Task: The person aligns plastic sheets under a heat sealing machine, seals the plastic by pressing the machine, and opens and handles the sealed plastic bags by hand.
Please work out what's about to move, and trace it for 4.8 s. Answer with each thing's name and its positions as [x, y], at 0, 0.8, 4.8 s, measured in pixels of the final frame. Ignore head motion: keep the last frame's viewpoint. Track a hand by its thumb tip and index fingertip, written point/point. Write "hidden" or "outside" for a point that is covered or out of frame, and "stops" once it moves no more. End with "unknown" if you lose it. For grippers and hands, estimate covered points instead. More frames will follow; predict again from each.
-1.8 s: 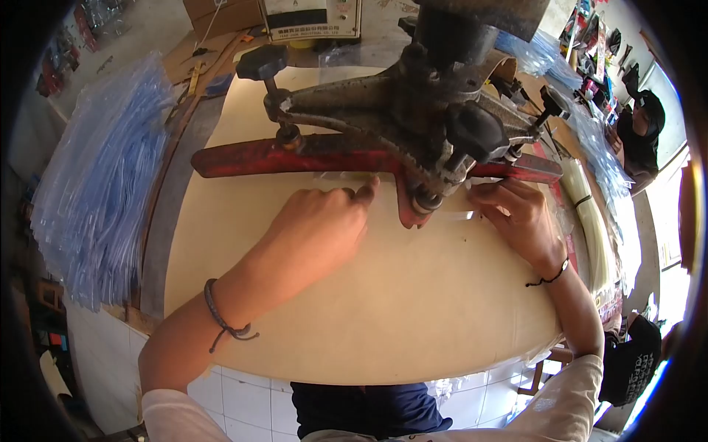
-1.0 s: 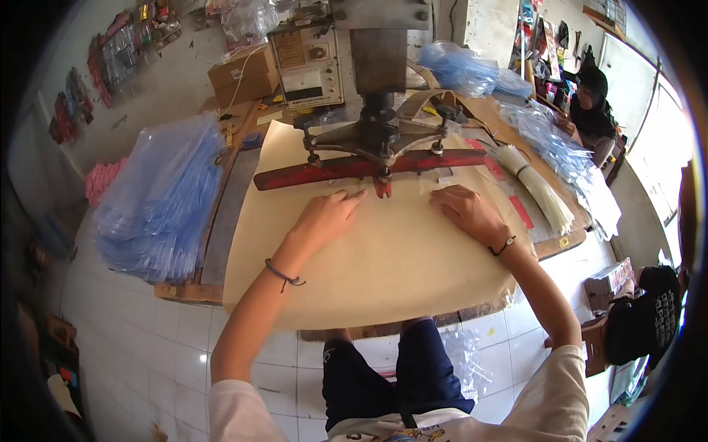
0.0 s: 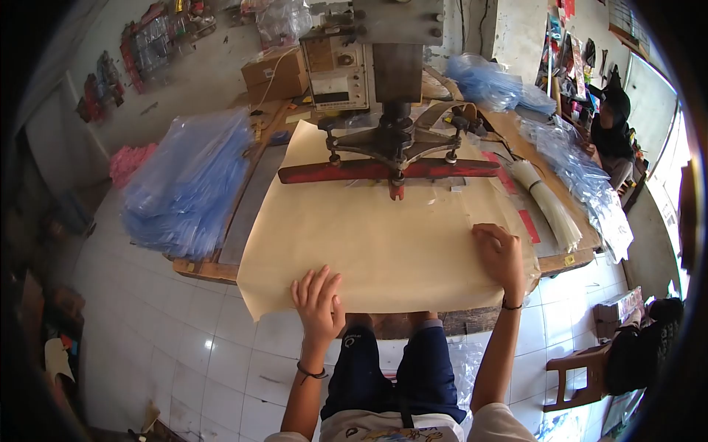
left hand: [334, 296]/[336, 273] [344, 312]/[337, 292] unknown
right hand: [481, 236]/[479, 229] [456, 309]/[459, 297] unknown

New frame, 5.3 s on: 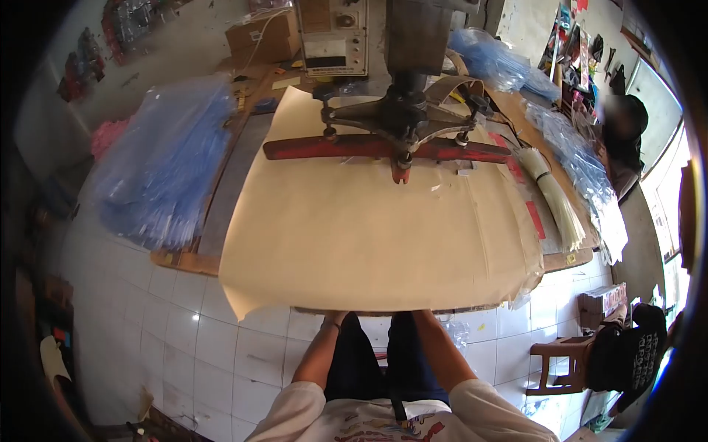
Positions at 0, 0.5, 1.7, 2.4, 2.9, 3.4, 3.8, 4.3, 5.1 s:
clear plastic bag with loop handle: [407, 162] [407, 162] [415, 156] [401, 154] [399, 155] [393, 156] stops

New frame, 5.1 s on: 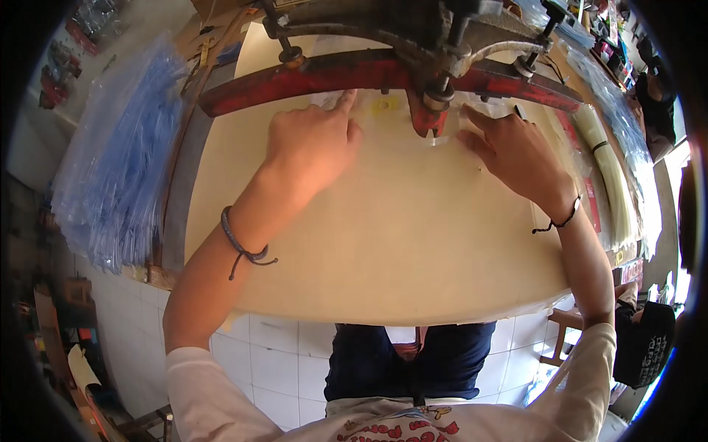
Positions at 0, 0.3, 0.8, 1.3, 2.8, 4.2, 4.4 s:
clear plastic bag with loop handle: [400, 101] [400, 100] [400, 100] [399, 100] [397, 101] [382, 108] [380, 105]
left hand: [346, 125]/[347, 91] [346, 122]/[346, 93] [336, 117]/[340, 96] [330, 118]/[334, 94] [328, 127]/[332, 92] [323, 140]/[310, 135] [323, 148]/[309, 147]
right hand: [467, 136]/[468, 116] [466, 137]/[469, 118] [470, 152]/[473, 129] [468, 155]/[476, 126] [477, 172]/[495, 132] [478, 174]/[488, 123] [476, 171]/[482, 119]

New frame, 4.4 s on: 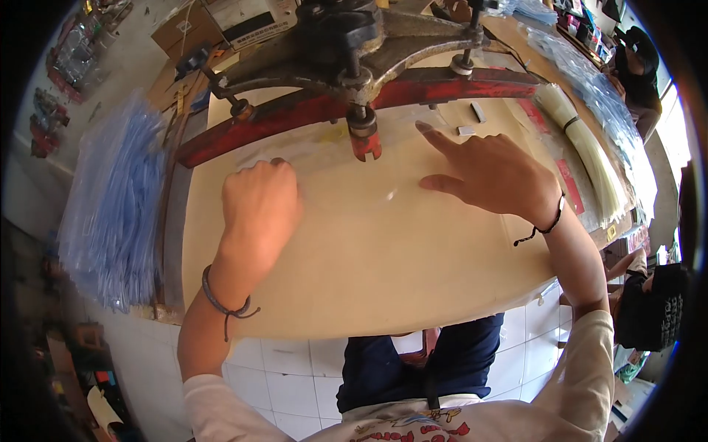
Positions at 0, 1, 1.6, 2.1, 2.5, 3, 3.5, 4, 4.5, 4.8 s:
clear plastic bag with loop handle: [332, 135] [256, 183] [222, 220] [220, 274] [222, 267] [225, 265] [241, 334] [352, 347] [354, 358] [358, 357]
left hand: [286, 184]/[274, 185] [320, 203]/[315, 194] [281, 290]/[253, 244] [330, 349]/[305, 293] [332, 317]/[303, 264] [336, 317]/[302, 258] [332, 374]/[343, 356] [393, 390]/[415, 375] [386, 372]/[396, 356] [381, 374]/[389, 359]
right hand: [430, 181]/[432, 127] [479, 191]/[470, 134] [470, 195]/[484, 125] [476, 194]/[487, 139] [402, 176]/[392, 146] [398, 163]/[387, 140] [389, 165]/[379, 139] [381, 147]/[383, 134] [378, 152]/[386, 132] [454, 168]/[463, 136]

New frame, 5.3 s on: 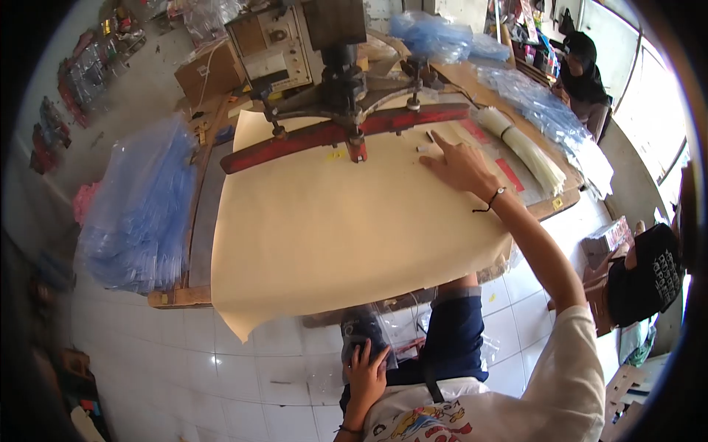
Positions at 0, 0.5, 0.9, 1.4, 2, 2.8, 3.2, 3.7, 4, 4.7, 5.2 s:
clear plastic bag with loop handle: [360, 348] [357, 349] [379, 360] [380, 280] [390, 291] [395, 292] [383, 282] [356, 246] [353, 243] [350, 233] [350, 232]
left hand: [385, 362]/[390, 346] [376, 368]/[383, 352] [287, 389]/[293, 361] [323, 240]/[302, 205] [330, 238]/[307, 228] [322, 238]/[310, 246] [334, 254]/[312, 244] [332, 234]/[317, 207] [333, 199]/[320, 184] [331, 181]/[327, 168] [330, 184]/[331, 160]
right hand: [425, 161]/[434, 140] [445, 172]/[442, 164] [494, 322]/[440, 266] [434, 201]/[426, 156] [434, 206]/[430, 166] [435, 207]/[430, 174] [438, 225]/[435, 194] [339, 243]/[333, 233] [338, 250]/[337, 239] [338, 244]/[333, 234] [339, 245]/[332, 234]

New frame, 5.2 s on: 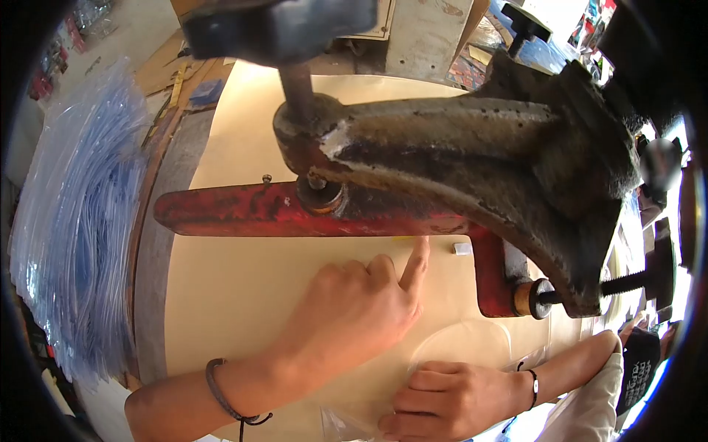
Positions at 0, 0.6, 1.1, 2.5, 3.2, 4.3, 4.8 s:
clear plastic bag with loop handle: [426, 420] [427, 421] [426, 421] [434, 425] [427, 432] outside outside
left hand: [400, 292]/[414, 240] [395, 291]/[405, 246] [397, 288]/[419, 240] [403, 276]/[399, 235] [405, 277]/[419, 237] [411, 284]/[415, 235] [358, 434]/[367, 423]
right hand: [401, 431]/[395, 419] [401, 432]/[397, 421] [399, 432]/[396, 422] [396, 435]/[395, 422] [391, 434]/[394, 421] [402, 437]/[401, 427] [445, 431]/[436, 414]

